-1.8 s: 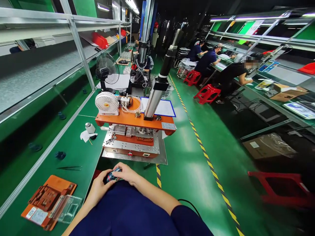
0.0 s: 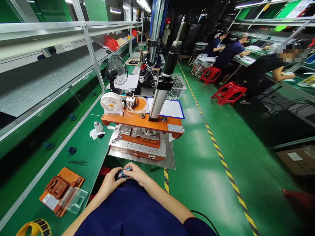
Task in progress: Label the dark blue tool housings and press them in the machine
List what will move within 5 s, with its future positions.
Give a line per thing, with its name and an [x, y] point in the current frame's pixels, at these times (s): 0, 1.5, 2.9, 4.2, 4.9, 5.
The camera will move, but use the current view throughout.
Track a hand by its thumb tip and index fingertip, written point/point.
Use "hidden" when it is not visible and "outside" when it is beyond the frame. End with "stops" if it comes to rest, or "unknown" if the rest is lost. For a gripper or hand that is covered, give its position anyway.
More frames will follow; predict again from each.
dark blue tool housing: [124, 173] [129, 157] hidden hidden hidden hidden
dark blue tool housing: hidden [151, 137] hidden outside outside outside
dark blue tool housing: [48, 146] [48, 146] [48, 146] [48, 146] [48, 146] [3, 170]
left hand: [123, 179]/[123, 169] [130, 161]/[128, 154] unknown
right hand: [121, 172]/[125, 170] [150, 142]/[149, 139] unknown

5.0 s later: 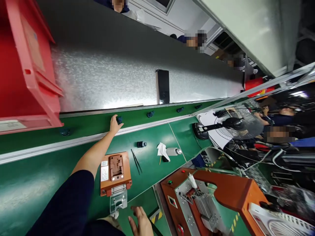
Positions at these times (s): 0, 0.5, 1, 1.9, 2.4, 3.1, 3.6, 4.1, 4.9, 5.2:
dark blue tool housing: [119, 120] [119, 152] [120, 199] [117, 167] stops
black tweezers: [136, 161] [136, 161] [136, 161] [136, 161] [137, 160] [137, 161] [138, 161] [147, 162] [109, 171] [122, 167]
yellow roll of labels: [78, 196] [78, 196] [78, 196] [78, 196] [78, 196] [76, 198] [84, 192] [80, 202] [72, 216] [66, 210]
clear hinged jig lid: [119, 200] [119, 200] [119, 201] [120, 203] [117, 174] stops
small dark logo label: hidden hidden hidden hidden hidden hidden hidden hidden [91, 186] [106, 176]
left hand: [123, 123]/[119, 116] [117, 144]/[125, 147] [122, 187]/[127, 195] [113, 215]/[114, 203] [118, 185]/[114, 177] [78, 198]/[75, 192] [97, 165]/[94, 158] [90, 171]/[86, 164] [88, 188]/[85, 187] [88, 175]/[82, 172]
right hand: [131, 217]/[129, 210] [135, 210]/[134, 206] [121, 220]/[121, 189] [122, 175]/[121, 161] [138, 167]/[139, 164] [138, 166]/[139, 164] [139, 166]/[140, 164] [143, 169]/[143, 165] [102, 179]/[103, 174] [116, 172]/[118, 168]

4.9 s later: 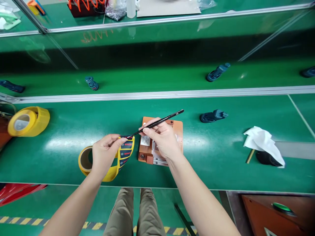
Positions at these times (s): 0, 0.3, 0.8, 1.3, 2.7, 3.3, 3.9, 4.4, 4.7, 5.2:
black tweezers: [155, 123] [180, 125] [201, 127] [200, 127] [216, 133] [200, 135] [203, 142] stops
yellow roll of labels: [104, 159] [100, 152] stops
clear hinged jig lid: [160, 153] [160, 153] [160, 153] [160, 153] [165, 144] [161, 177] stops
small dark logo label: [128, 138] [148, 135] [168, 139] [167, 139] [167, 139] [167, 139] [168, 141] [169, 143] [170, 144] hidden
left hand: [124, 138]/[121, 138] [126, 127]/[120, 124] [165, 165]/[170, 153] [165, 167]/[171, 155] [170, 154]/[163, 127] [152, 185]/[161, 180] [152, 175]/[155, 161] [151, 175]/[155, 161] [150, 174]/[153, 160] outside/[216, 200]
right hand: [143, 129]/[146, 126] [167, 129]/[169, 127] [186, 130]/[187, 129] [184, 131]/[186, 130] [205, 139]/[205, 138] [193, 149]/[192, 137] [173, 145]/[164, 139] [168, 139]/[169, 130] [162, 147]/[176, 139] unknown

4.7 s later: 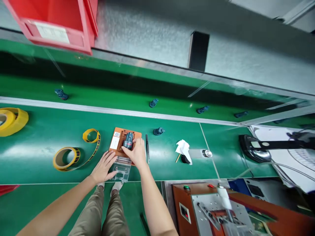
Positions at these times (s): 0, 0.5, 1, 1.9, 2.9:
dark blue tool housing: [129, 140] [167, 217] hidden hidden outside
small dark logo label: [128, 144] [161, 214] hidden hidden hidden
left hand: [115, 168]/[117, 157] [134, 180]/[134, 164] outside [261, 235]/outside outside/[212, 190]
right hand: [123, 146]/[132, 142] [151, 225]/[164, 201] outside outside outside/[205, 219]

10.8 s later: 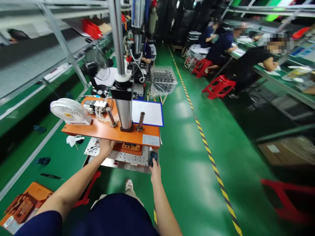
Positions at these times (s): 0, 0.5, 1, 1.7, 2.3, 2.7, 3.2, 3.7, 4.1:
dark blue tool housing: [153, 159] [154, 161] [92, 187] outside outside stops
dark blue tool housing: outside outside outside outside outside outside [13, 224] [26, 207] [29, 207]
clear hinged jig lid: [40, 225] [40, 225] [40, 225] [40, 225] [40, 225] [40, 225] [41, 224] [43, 223] [54, 219]
right hand: [154, 158]/[152, 159] [153, 159]/[151, 162] [93, 188]/[96, 180] [21, 225]/[17, 225] [36, 215]/[34, 214] [30, 213]/[30, 213] outside [24, 214]/[10, 207] [24, 216]/[12, 208]

